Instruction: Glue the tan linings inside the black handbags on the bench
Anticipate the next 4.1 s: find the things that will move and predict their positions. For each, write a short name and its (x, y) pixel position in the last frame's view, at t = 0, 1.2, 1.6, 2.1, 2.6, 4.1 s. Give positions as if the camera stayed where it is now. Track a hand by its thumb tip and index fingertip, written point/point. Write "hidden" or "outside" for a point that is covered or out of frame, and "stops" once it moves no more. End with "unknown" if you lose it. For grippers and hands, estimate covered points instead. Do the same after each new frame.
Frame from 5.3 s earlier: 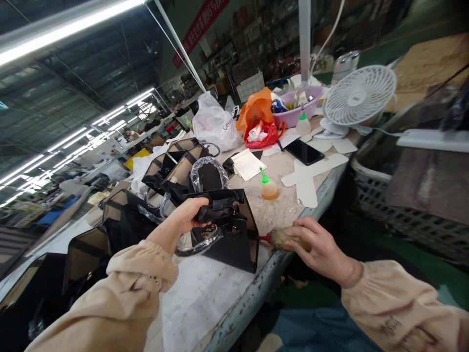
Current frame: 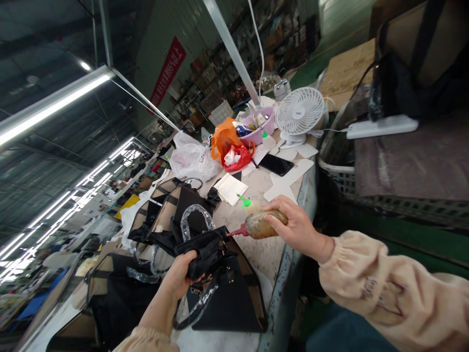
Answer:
glue bottle with red nozzle: (262, 225) (260, 228) (260, 224) (260, 222) (272, 235) (287, 239)
black handbag with plastic-wrapped handles: (224, 286) (225, 290) (224, 288) (224, 290) (224, 289) (216, 308)
left hand: (200, 254)/(202, 258) (201, 256)/(202, 257) (201, 257)/(202, 257) (203, 258)/(204, 256) (202, 257)/(204, 255) (196, 278)/(195, 275)
right hand: (266, 215)/(264, 213) (263, 219)/(261, 215) (262, 216)/(260, 212) (263, 214)/(262, 211) (269, 221)/(268, 221) (279, 214)/(274, 220)

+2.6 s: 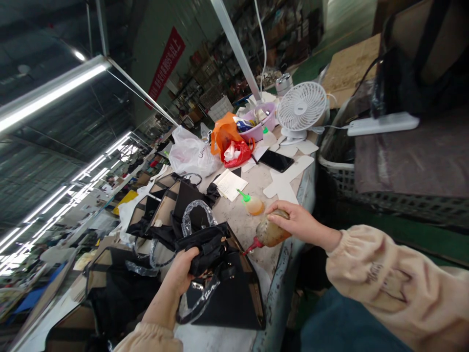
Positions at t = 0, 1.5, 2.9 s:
glue bottle with red nozzle: (272, 230) (287, 233) hidden
black handbag with plastic-wrapped handles: (224, 282) (215, 299) outside
left hand: (202, 251)/(203, 249) (196, 270)/(195, 268) outside
right hand: (269, 216)/(268, 216) (280, 208)/(274, 215) unknown

